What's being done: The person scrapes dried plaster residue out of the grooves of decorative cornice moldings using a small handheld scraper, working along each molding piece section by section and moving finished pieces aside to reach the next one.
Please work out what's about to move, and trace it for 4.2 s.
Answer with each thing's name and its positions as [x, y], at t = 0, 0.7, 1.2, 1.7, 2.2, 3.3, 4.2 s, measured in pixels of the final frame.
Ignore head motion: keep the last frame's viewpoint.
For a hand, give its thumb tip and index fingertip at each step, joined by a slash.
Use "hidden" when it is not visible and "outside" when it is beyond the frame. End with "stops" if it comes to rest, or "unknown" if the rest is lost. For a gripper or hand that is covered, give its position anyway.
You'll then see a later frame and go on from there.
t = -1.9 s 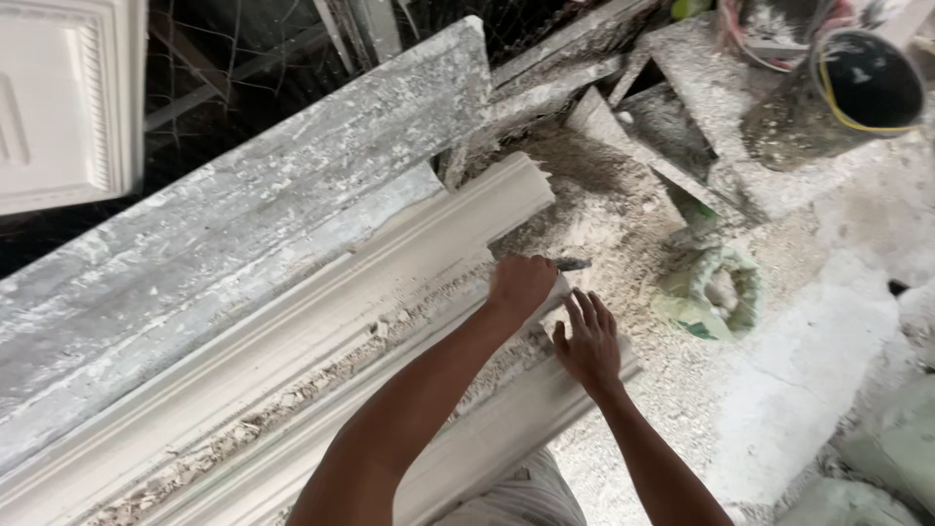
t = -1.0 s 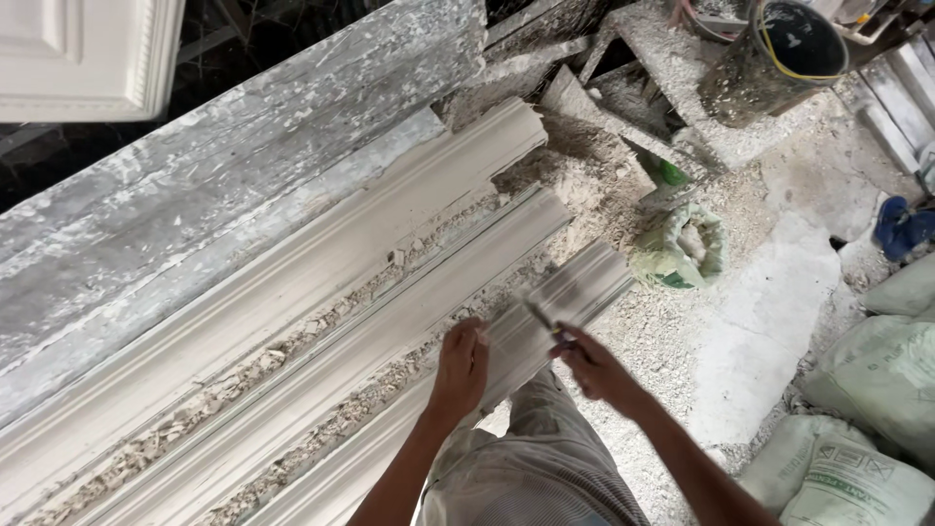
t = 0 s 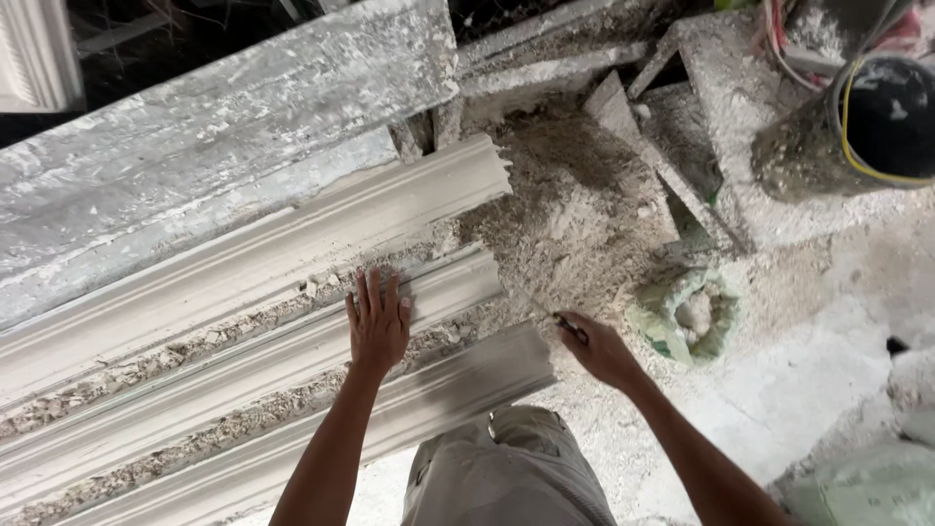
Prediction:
small metal scraper with purple handle: [562, 323] [545, 283] [539, 289] [528, 279] [540, 230] [586, 240] [578, 229]
left hand: [405, 300]/[395, 270] [407, 300]/[397, 274] [407, 299]/[398, 274] [409, 299]/[397, 273] [412, 183]/[395, 160] [418, 194]/[403, 173] [420, 193]/[407, 173]
right hand: [548, 325]/[546, 309] [528, 287]/[530, 272] [537, 295]/[536, 282] [532, 289]/[526, 275] [554, 244]/[554, 234] [576, 249]/[573, 239] [577, 243]/[577, 233]

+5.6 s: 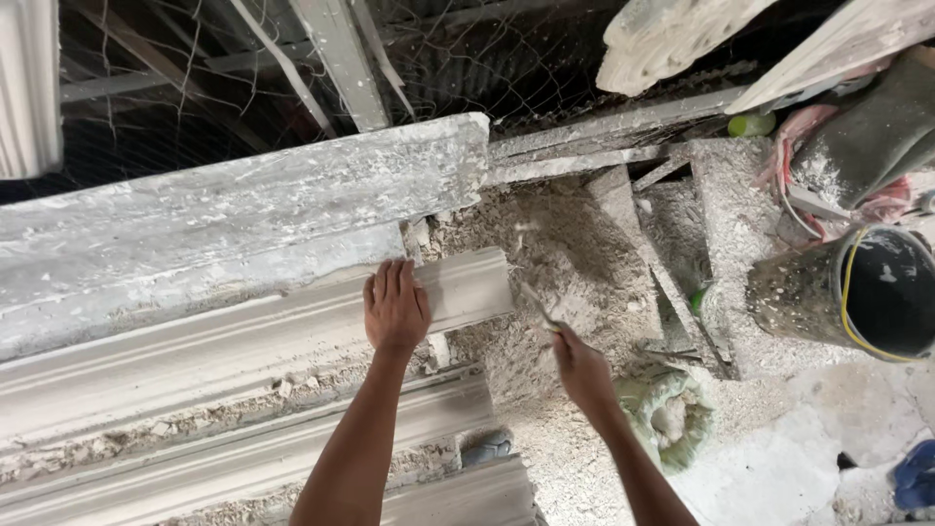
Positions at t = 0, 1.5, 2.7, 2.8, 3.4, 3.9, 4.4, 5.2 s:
small metal scraper with purple handle: [549, 321] [556, 286] [546, 267] [576, 277] [523, 361] [532, 314] [462, 336] [479, 332]
left hand: [418, 285]/[409, 260] [414, 280]/[404, 256] [417, 279]/[408, 257] [417, 280]/[409, 257] [417, 276]/[407, 252] [440, 278]/[432, 260] [448, 355]/[440, 357] [480, 338]/[473, 344]
right hand: [552, 339]/[550, 328] [559, 308]/[555, 302] [558, 275]/[543, 266] [574, 282]/[584, 284] [534, 331]/[541, 344] [510, 359]/[533, 321] [492, 306]/[515, 288] [538, 326]/[550, 309]

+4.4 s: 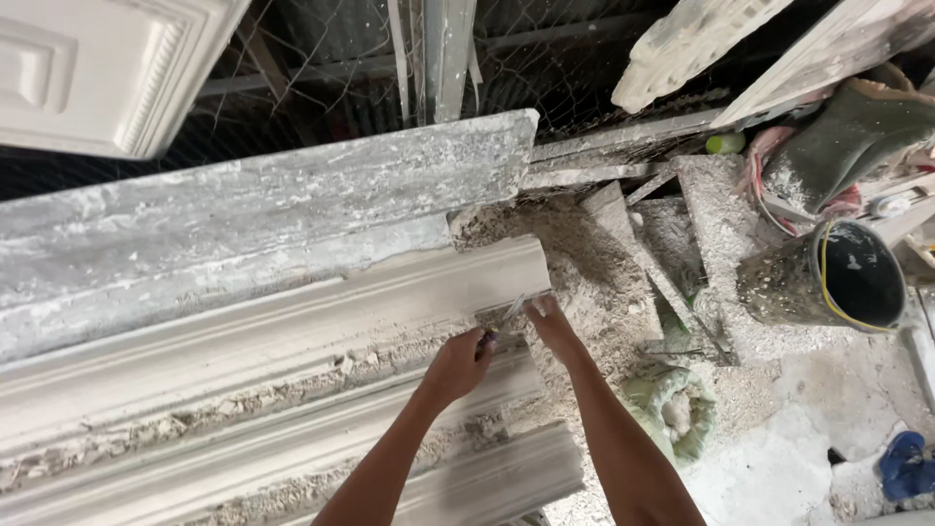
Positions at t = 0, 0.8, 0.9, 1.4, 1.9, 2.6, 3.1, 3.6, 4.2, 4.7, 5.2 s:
small metal scraper with purple handle: [500, 324] [517, 319] [503, 327] [353, 478] outside outside outside outside outside outside outside
left hand: [488, 342]/[478, 347] [520, 323]/[511, 331] [502, 339]/[495, 345] [367, 507]/[344, 480] outside outside outside outside outside outside outside
right hand: [524, 298]/[541, 284] [567, 314]/[575, 301] [571, 326]/[578, 310] [504, 352]/[499, 362] [278, 523]/[274, 502] outside outside outside outside outside outside

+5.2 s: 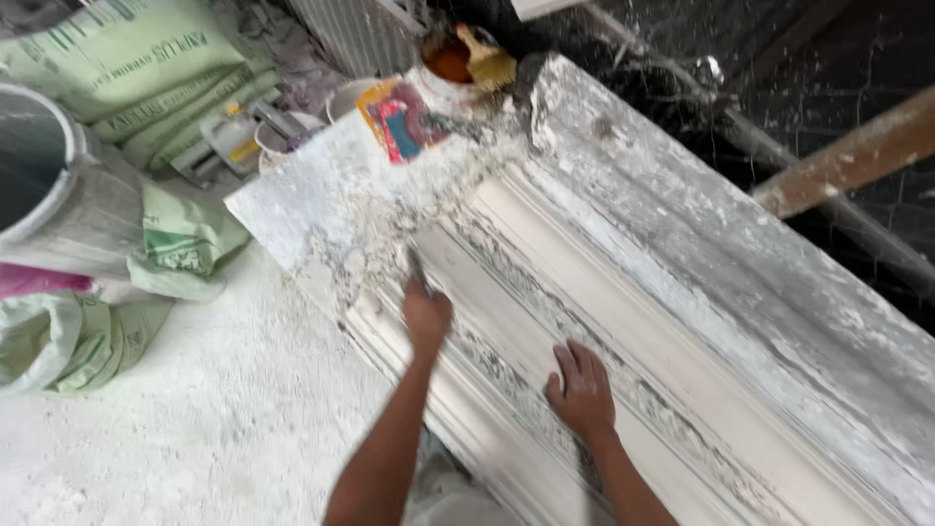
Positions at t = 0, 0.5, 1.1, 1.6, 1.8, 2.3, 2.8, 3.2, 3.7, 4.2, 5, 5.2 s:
small metal scraper with purple handle: [418, 275] [414, 305] [438, 297] [439, 296] [465, 321] [476, 331] [507, 370] [570, 434] [506, 360] [631, 482] [598, 452] outside
left hand: [428, 286]/[410, 254] [400, 327]/[406, 302] [400, 293]/[423, 291] [420, 308]/[436, 307] [432, 315]/[448, 317] [447, 331]/[461, 331] [473, 368]/[488, 373] [538, 435]/[548, 439] [471, 365]/[491, 362] [598, 486]/[613, 483] [572, 481]/[586, 467] outside
right hand: [555, 375]/[559, 347] [561, 381]/[565, 355] [577, 498]/[612, 496] [566, 489]/[614, 506] [566, 491]/[613, 508] [562, 492]/[608, 510] [559, 497]/[605, 514] [555, 496]/[600, 511] [549, 481]/[595, 496] outside outside outside

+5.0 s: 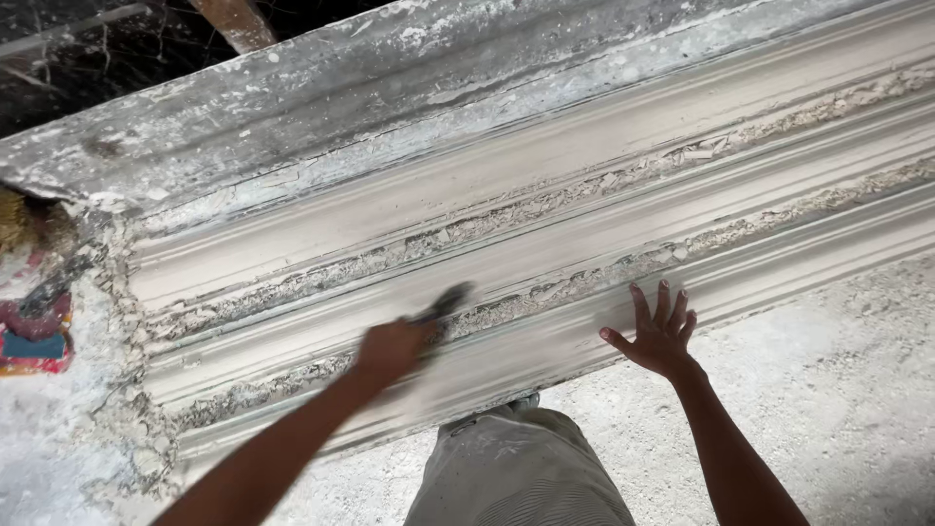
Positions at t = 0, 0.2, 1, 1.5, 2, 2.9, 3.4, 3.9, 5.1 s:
small metal scraper with purple handle: [437, 310] [536, 283] [591, 263] [715, 216] [673, 224] [734, 212] [817, 188] [889, 166] outside
left hand: [443, 349]/[446, 326] [525, 310]/[529, 304] [584, 289]/[584, 284] [710, 242]/[698, 243] [664, 250]/[670, 236] [718, 239]/[726, 225] [802, 218]/[805, 208] [878, 191]/[885, 178] outside
right hand: [598, 333]/[632, 281] [602, 334]/[637, 280] [601, 339]/[631, 291] [764, 282]/[789, 251] [769, 265]/[796, 219] [910, 181]/[928, 154] [931, 191]/outside outside outside

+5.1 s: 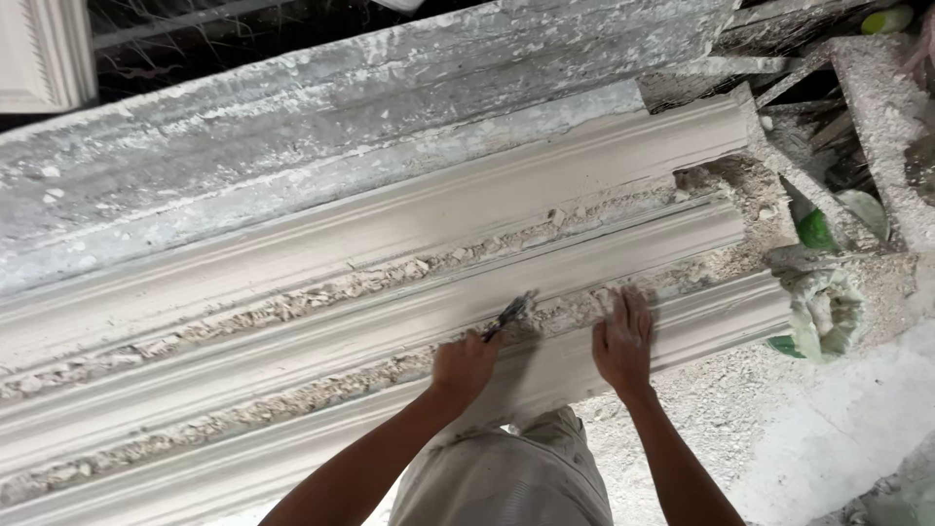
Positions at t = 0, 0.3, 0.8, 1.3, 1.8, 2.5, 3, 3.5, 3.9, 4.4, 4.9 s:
small metal scraper with purple handle: [503, 320] [556, 302] [543, 306] [621, 283] [701, 259] [636, 317] [446, 406] outside outside outside outside
left hand: [494, 348]/[503, 333] [540, 330]/[544, 319] [546, 329]/[553, 313] [613, 314]/[615, 297] [684, 291]/[681, 291] [627, 350]/[619, 313] [463, 428]/[443, 416] outside outside outside outside
right hand: [600, 315]/[619, 289] [714, 285]/[731, 261] [709, 265]/[722, 240] [701, 271]/[717, 244] [701, 272]/[720, 243] [719, 268]/[731, 244] [552, 291]/[560, 295] [270, 504]/[285, 494] outside outside outside

